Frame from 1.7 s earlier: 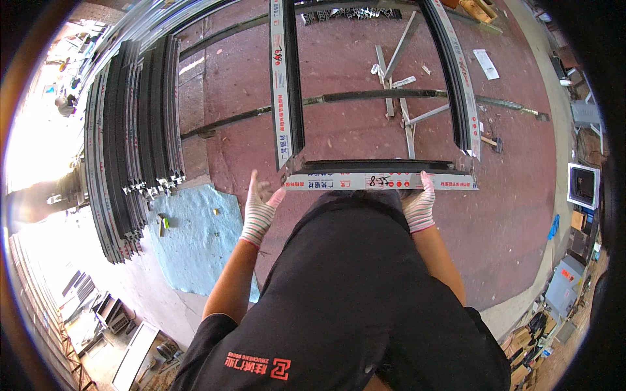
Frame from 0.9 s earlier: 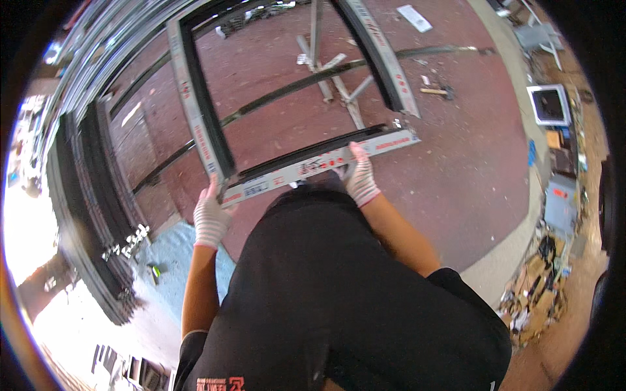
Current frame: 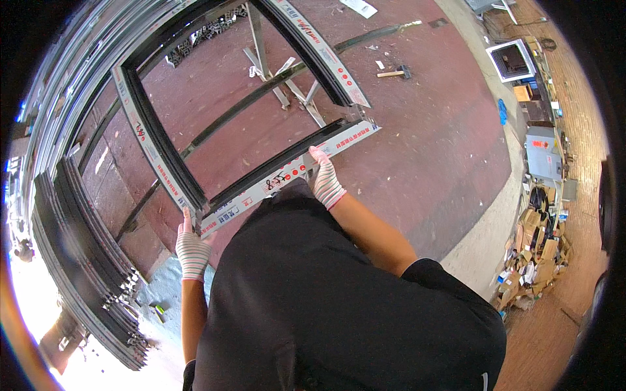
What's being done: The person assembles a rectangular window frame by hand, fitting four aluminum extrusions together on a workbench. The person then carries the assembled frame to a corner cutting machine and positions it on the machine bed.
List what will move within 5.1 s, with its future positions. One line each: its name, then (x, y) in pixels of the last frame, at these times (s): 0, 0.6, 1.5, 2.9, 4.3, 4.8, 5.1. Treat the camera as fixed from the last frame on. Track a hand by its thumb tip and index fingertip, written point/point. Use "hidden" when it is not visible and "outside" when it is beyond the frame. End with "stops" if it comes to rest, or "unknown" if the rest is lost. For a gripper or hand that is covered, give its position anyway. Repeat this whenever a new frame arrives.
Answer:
rectangular aluminum window frame: (243, 103) (240, 99) (243, 96) (228, 85) (235, 111) (239, 113) (238, 115)
left hand: (212, 234)/(183, 205) (214, 235)/(183, 206) (215, 237)/(184, 206) (219, 235)/(190, 207) (188, 214)/(194, 212) (177, 200)/(190, 200) (178, 181)/(198, 185)
right hand: (312, 149)/(310, 150) (314, 151)/(311, 151) (312, 151)/(311, 151) (306, 146)/(302, 146) (260, 174)/(254, 179) (258, 174)/(253, 180) (244, 189)/(239, 196)

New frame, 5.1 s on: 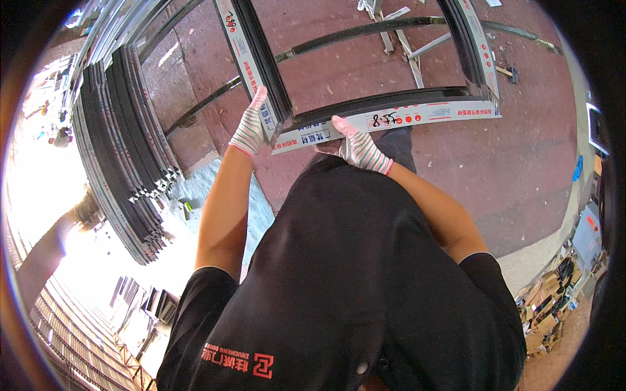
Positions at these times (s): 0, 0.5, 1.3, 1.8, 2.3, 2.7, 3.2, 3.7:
rectangular aluminum window frame: (354, 39) (352, 37) (372, 9) stops
left hand: (261, 86)/(282, 96) (263, 98)/(266, 103) (445, 72)/(486, 63) (447, 74)/(482, 66) (446, 75)/(482, 66) (449, 72)/(481, 67) (445, 44)/(466, 29) (445, 44)/(466, 30)
right hand: (336, 118)/(325, 122) (330, 120)/(319, 128) (473, 102)/(465, 100) (475, 99)/(472, 98) (471, 93)/(470, 92) (466, 97)/(463, 100) (461, 100)/(453, 99) (458, 100)/(453, 98)

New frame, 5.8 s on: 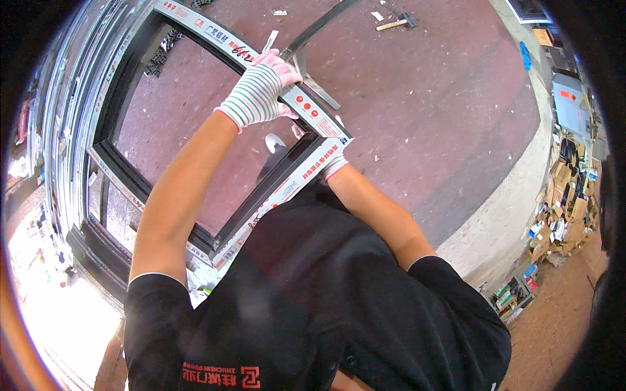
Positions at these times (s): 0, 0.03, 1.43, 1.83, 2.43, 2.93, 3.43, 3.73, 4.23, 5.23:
rectangular aluminum window frame: (201, 122) (201, 122) (196, 131) (187, 128) (186, 123) (187, 122) (187, 122) (187, 125) (190, 122) (430, 130)
left hand: (289, 113)/(299, 80) (288, 113)/(300, 79) (166, 188)/(158, 190) (163, 190)/(154, 188) (166, 186)/(157, 186) (166, 183)/(157, 186) (157, 176)/(152, 182) (149, 172)/(146, 179) (152, 172)/(147, 178) (209, 169)/(170, 159)
right hand: (339, 115)/(305, 109) (340, 114)/(307, 109) (274, 63)/(298, 34) (270, 69)/(292, 49) (275, 72)/(295, 46) (277, 73)/(297, 48) (278, 72)/(299, 46) (277, 72)/(299, 45) (279, 75)/(301, 51) (464, 210)/(472, 216)

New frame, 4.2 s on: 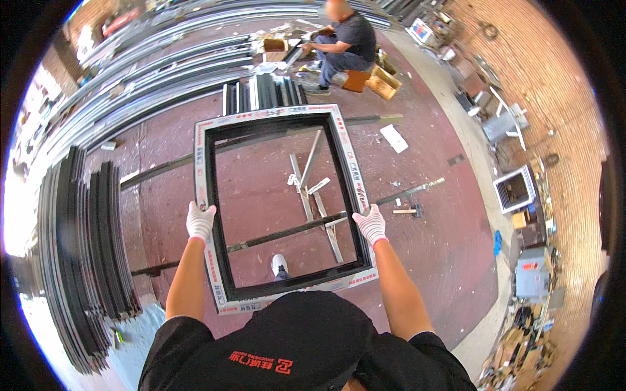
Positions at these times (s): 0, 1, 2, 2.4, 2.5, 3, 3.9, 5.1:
rectangular aluminum window frame: (281, 202) (444, 262) (425, 303) (386, 311) (381, 315) (372, 314) (386, 306) (445, 300)
left hand: (214, 206)/(202, 205) (361, 236)/(352, 216) (414, 254)/(416, 241) (381, 250)/(385, 254) (379, 254)/(384, 258) (374, 267)/(374, 268) (390, 273)/(382, 261) (462, 262)/(452, 254)
right hand: (355, 215)/(372, 208) (438, 330)/(442, 336) (424, 350)/(430, 354) (394, 361)/(393, 358) (387, 359)/(386, 357) (377, 353)/(377, 354) (382, 341)/(378, 352) (435, 340)/(423, 349)

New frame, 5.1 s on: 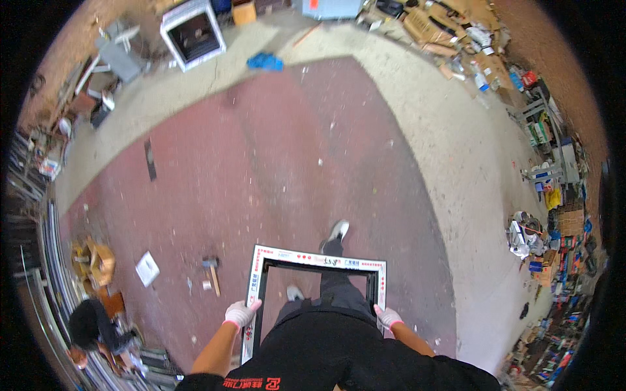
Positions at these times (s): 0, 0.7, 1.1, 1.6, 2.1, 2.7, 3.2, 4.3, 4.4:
rectangular aluminum window frame: (315, 313) (350, 166) (356, 95) (374, 45) (371, 17) outside outside stops
left hand: (260, 303)/(250, 308) (291, 156)/(277, 170) (313, 57)/(303, 72) (338, 20)/(328, 27) outside/(331, 2) outside outside outside outside
right hand: (376, 306)/(383, 311) (410, 190)/(409, 207) (417, 144)/(416, 163) (421, 74)/(422, 88) (420, 43)/(419, 54) (410, 9)/(411, 16) outside outside outside

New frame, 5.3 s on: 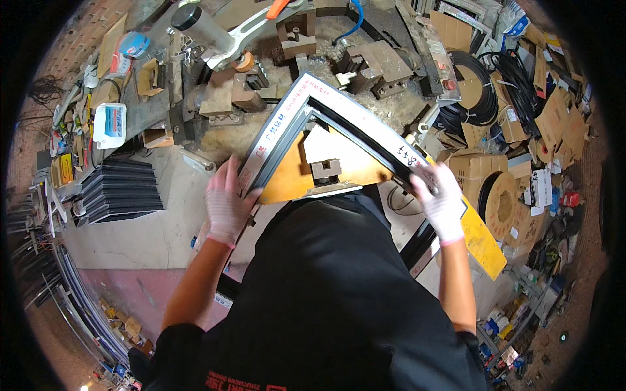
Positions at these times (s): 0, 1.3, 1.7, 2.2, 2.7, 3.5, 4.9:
rectangular aluminum window frame: (323, 200) (328, 182) stops
left hand: (258, 192)/(233, 158) (286, 151)/(267, 142) (285, 150)/(264, 139) (285, 151)/(263, 140) (285, 154)/(262, 140) (265, 106)/(226, 81) (282, 156)/(258, 145)
right hand: (414, 181)/(426, 170) (356, 141)/(385, 134) (355, 142)/(383, 126) (354, 141)/(381, 126) (354, 142)/(381, 128) (352, 138)/(379, 129) (369, 148)/(384, 130)

